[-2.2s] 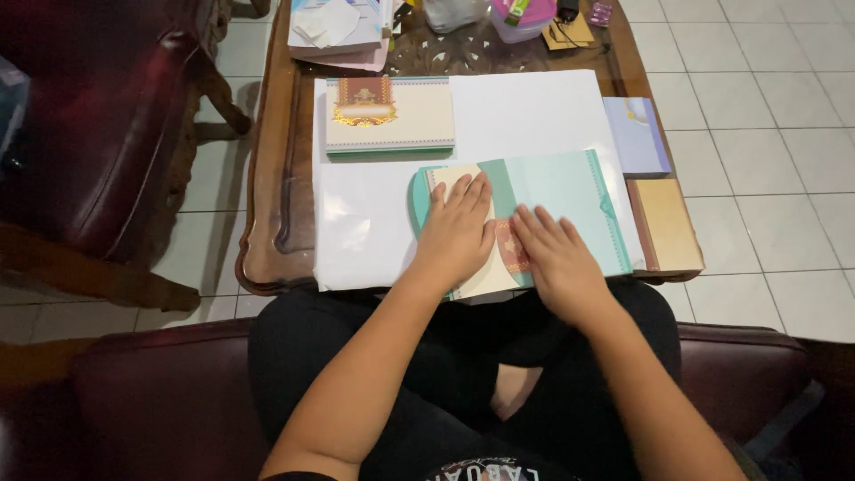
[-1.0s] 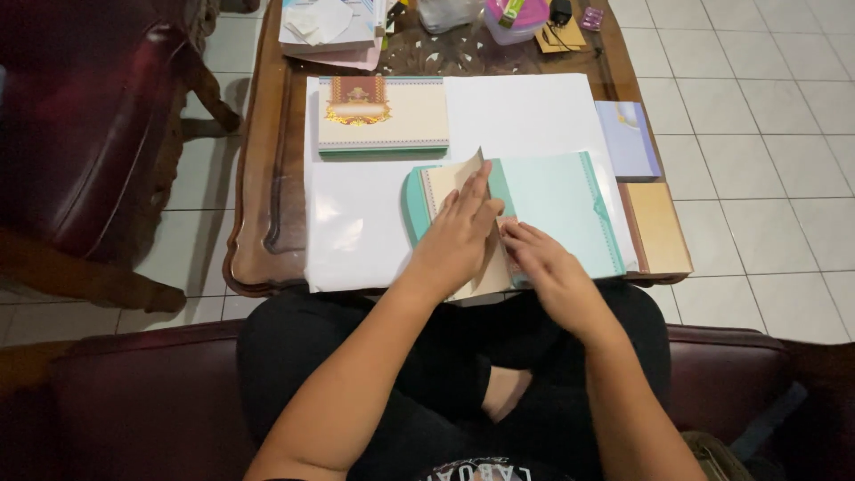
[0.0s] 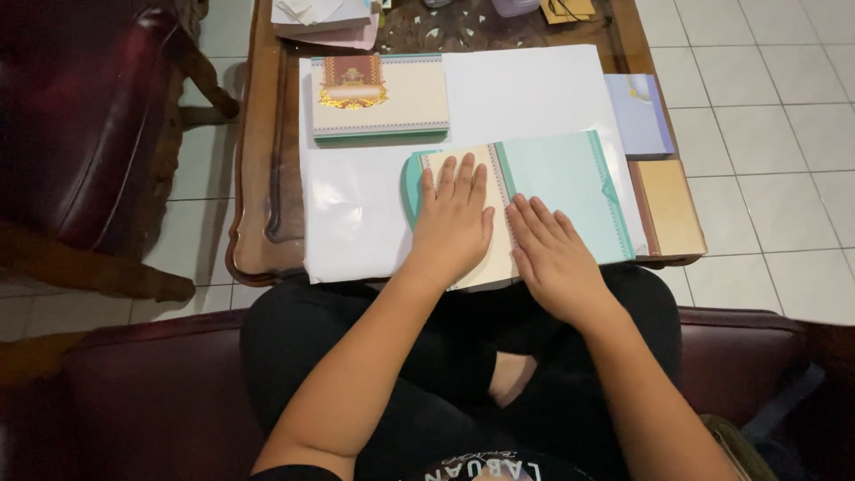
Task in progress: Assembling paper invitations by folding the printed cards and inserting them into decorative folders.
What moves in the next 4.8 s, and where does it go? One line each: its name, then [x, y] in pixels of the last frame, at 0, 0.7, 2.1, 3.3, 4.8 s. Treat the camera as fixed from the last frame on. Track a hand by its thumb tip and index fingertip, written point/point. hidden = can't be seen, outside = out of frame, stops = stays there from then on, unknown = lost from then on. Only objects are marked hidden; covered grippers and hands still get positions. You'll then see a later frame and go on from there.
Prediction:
cream and teal invitation card: [470, 214] [470, 214] [470, 181] [378, 92] [381, 93]
cream and teal invitation card: [545, 187] [545, 187] [545, 187] [545, 187] [509, 201]
left hand: [490, 208]/[483, 169] [495, 220]/[482, 179] [458, 214]/[474, 194] [353, 138]/[341, 120] [514, 203]/[535, 203]
right hand: [514, 250]/[508, 209] [513, 252]/[509, 212] [565, 160]/[546, 135] [431, 114]/[448, 88] [532, 275]/[524, 229]

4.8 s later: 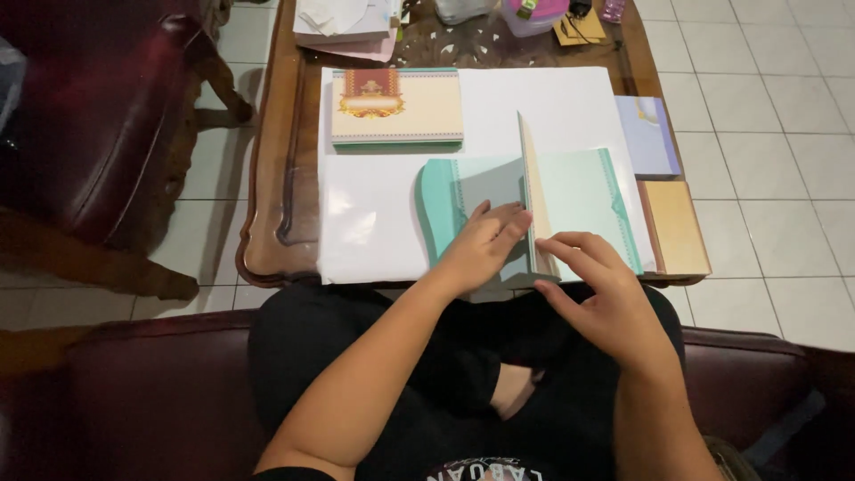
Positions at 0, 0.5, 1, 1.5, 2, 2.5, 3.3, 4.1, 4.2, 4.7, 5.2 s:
cream and teal invitation card: [524, 214] [514, 211] [493, 223] [489, 226] [491, 224] [490, 227] [491, 228] [466, 240] [466, 240] [510, 227] [505, 226]
left hand: [526, 217]/[545, 218] [516, 224]/[510, 185] [518, 242]/[516, 198] [523, 187]/[529, 159] [524, 213]/[522, 176] [527, 193]/[534, 161] [526, 259]/[549, 204] [511, 279]/[520, 203] [508, 280]/[516, 209] [496, 160]/[477, 193] [452, 204]/[432, 145]
right hand: [540, 288]/[535, 242] [549, 250]/[531, 218] [520, 250]/[526, 208] [529, 242]/[528, 202] [531, 208]/[528, 174] [540, 271]/[538, 231] [581, 200]/[595, 169] [588, 202]/[597, 173] [589, 201]/[596, 174] [598, 207]/[577, 195] [555, 235]/[568, 192]

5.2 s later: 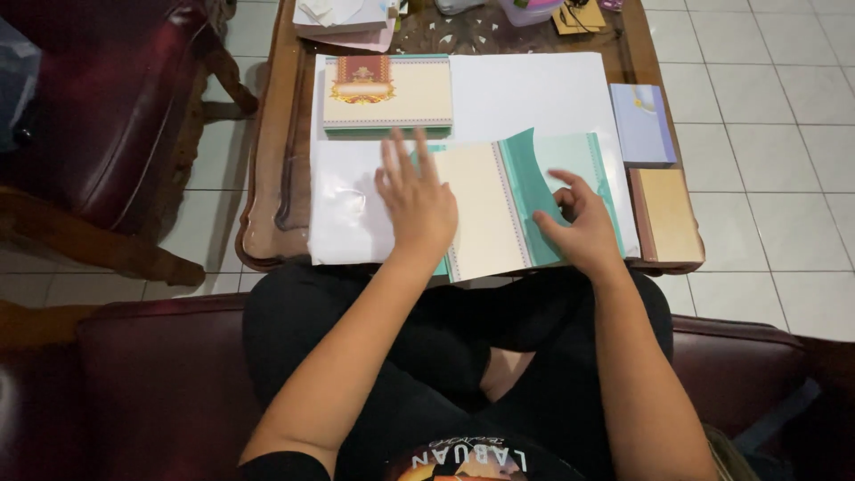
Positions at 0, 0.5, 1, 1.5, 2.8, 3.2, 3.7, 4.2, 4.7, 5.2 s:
cream and teal invitation card: [492, 211] [481, 208] [477, 205] [475, 206] [474, 209] [490, 204] [477, 204] stops
left hand: [439, 189]/[416, 130] [510, 203]/[503, 167] [502, 189]/[496, 152] [494, 192]/[487, 151] [476, 192]/[479, 159] [490, 186]/[508, 171] [496, 182]/[503, 182] [498, 191]/[496, 156] [490, 184]/[487, 148] [504, 174]/[503, 145]
right hand: [540, 220]/[553, 177] [528, 229]/[506, 202] [536, 241]/[512, 201] [517, 174]/[494, 142] [508, 259]/[511, 220] [555, 229]/[562, 167] [535, 215]/[505, 202] [500, 193]/[500, 160] [515, 227]/[508, 189] [513, 221]/[512, 182]

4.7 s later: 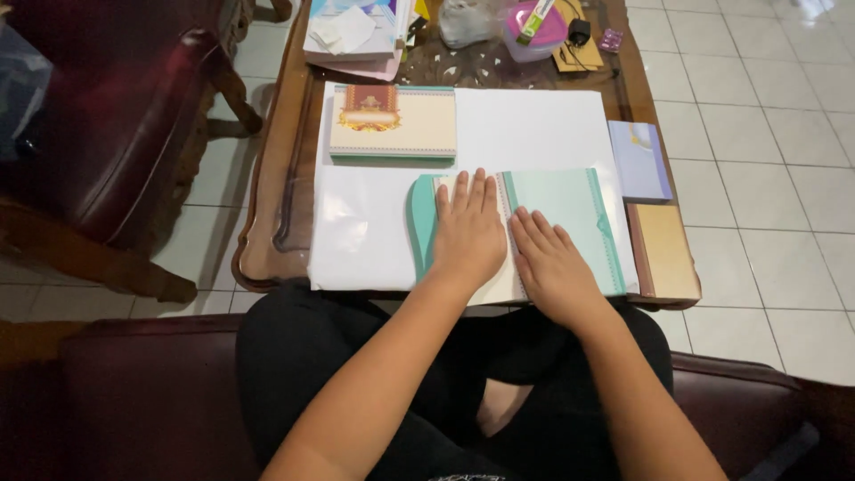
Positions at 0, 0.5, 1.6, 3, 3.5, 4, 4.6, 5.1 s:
cream and teal invitation card: [393, 120] [393, 120] [478, 192] hidden hidden hidden hidden hidden
cream and teal invitation card: [478, 238] [479, 238] [483, 195] [394, 120] stops
cream and teal invitation card: [550, 207] [550, 207] [550, 207] [465, 202] [529, 216] [551, 187] [499, 196] [496, 221]
left hand: [494, 216]/[491, 181] [507, 207]/[507, 178] [497, 216]/[528, 201] [466, 191]/[453, 157] [553, 281]/[544, 230] [545, 269]/[534, 233] [480, 198]/[462, 151] [517, 239]/[503, 197]
right hand: [517, 258]/[511, 221] [515, 253]/[515, 215] [565, 195]/[561, 162] [570, 189]/[587, 174] [604, 242]/[620, 232] [623, 258]/[577, 229] [533, 265]/[523, 252] [537, 264]/[524, 257]

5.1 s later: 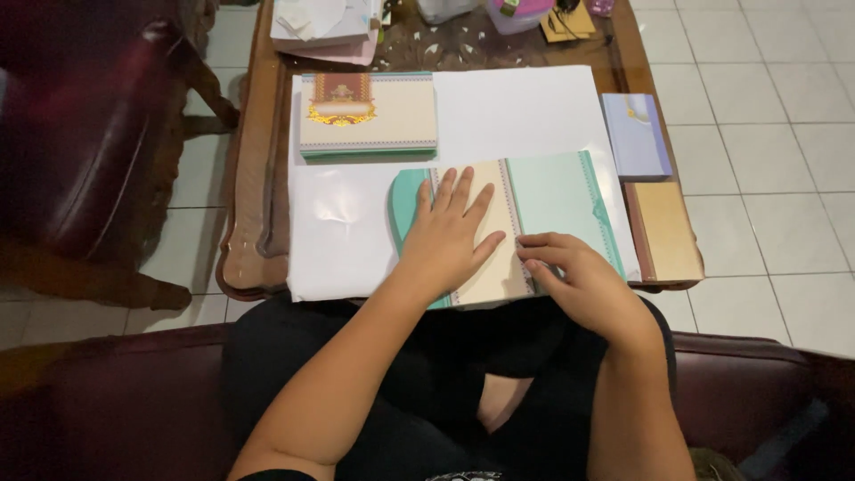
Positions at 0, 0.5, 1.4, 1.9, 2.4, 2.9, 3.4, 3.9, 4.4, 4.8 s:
cream and teal invitation card: [470, 234] [463, 235] [472, 231] [472, 235] [465, 234] [468, 235] [470, 235] [470, 238] [445, 256] [445, 259]
left hand: [505, 234]/[490, 189] [505, 235]/[492, 188] [511, 184]/[515, 156] [498, 182]/[503, 153] [484, 184]/[491, 157] [493, 184]/[509, 160] [495, 184]/[508, 160] [494, 298]/[518, 209] [492, 295]/[502, 217] [477, 299]/[484, 211]
right hand: [527, 262]/[514, 253] [517, 210]/[504, 176] [523, 232]/[518, 194] [517, 208]/[511, 172] [525, 239]/[516, 201] [524, 250]/[518, 211] [523, 228]/[515, 191] [582, 232]/[576, 197] [578, 239]/[571, 205] [549, 254]/[542, 216]

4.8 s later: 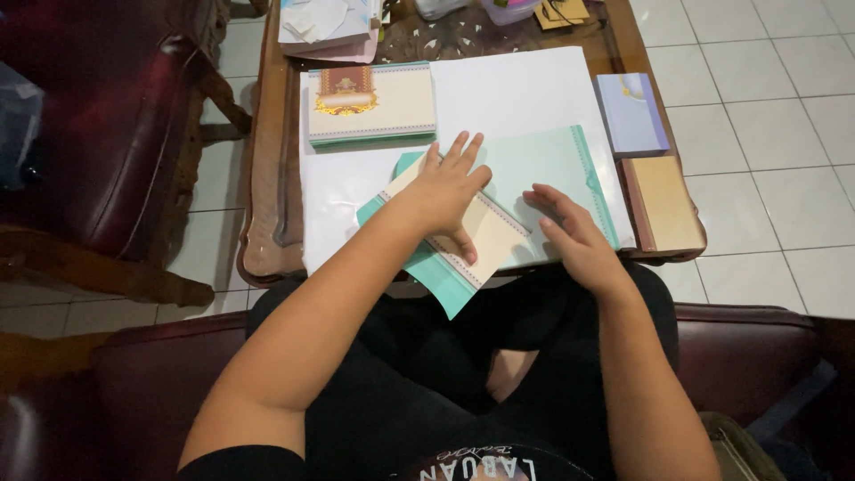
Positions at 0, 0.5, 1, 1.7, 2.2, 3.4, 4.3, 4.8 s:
cream and teal invitation card: [445, 231] [444, 239] [481, 195] [468, 208] [461, 210] [461, 210] [471, 208] [456, 212]
left hand: [477, 269]/[481, 188] [472, 250]/[465, 198] [447, 151]/[435, 190] [488, 178]/[478, 145] [478, 188]/[479, 165] [468, 188]/[472, 170] [466, 179]/[486, 167] [463, 172]/[475, 169]
right hand: [542, 222]/[535, 188] [553, 220]/[542, 183] [543, 213]/[541, 184] [532, 213]/[521, 201] [508, 224]/[488, 193] [500, 190]/[477, 159] [540, 225]/[542, 174] [493, 228]/[480, 224]

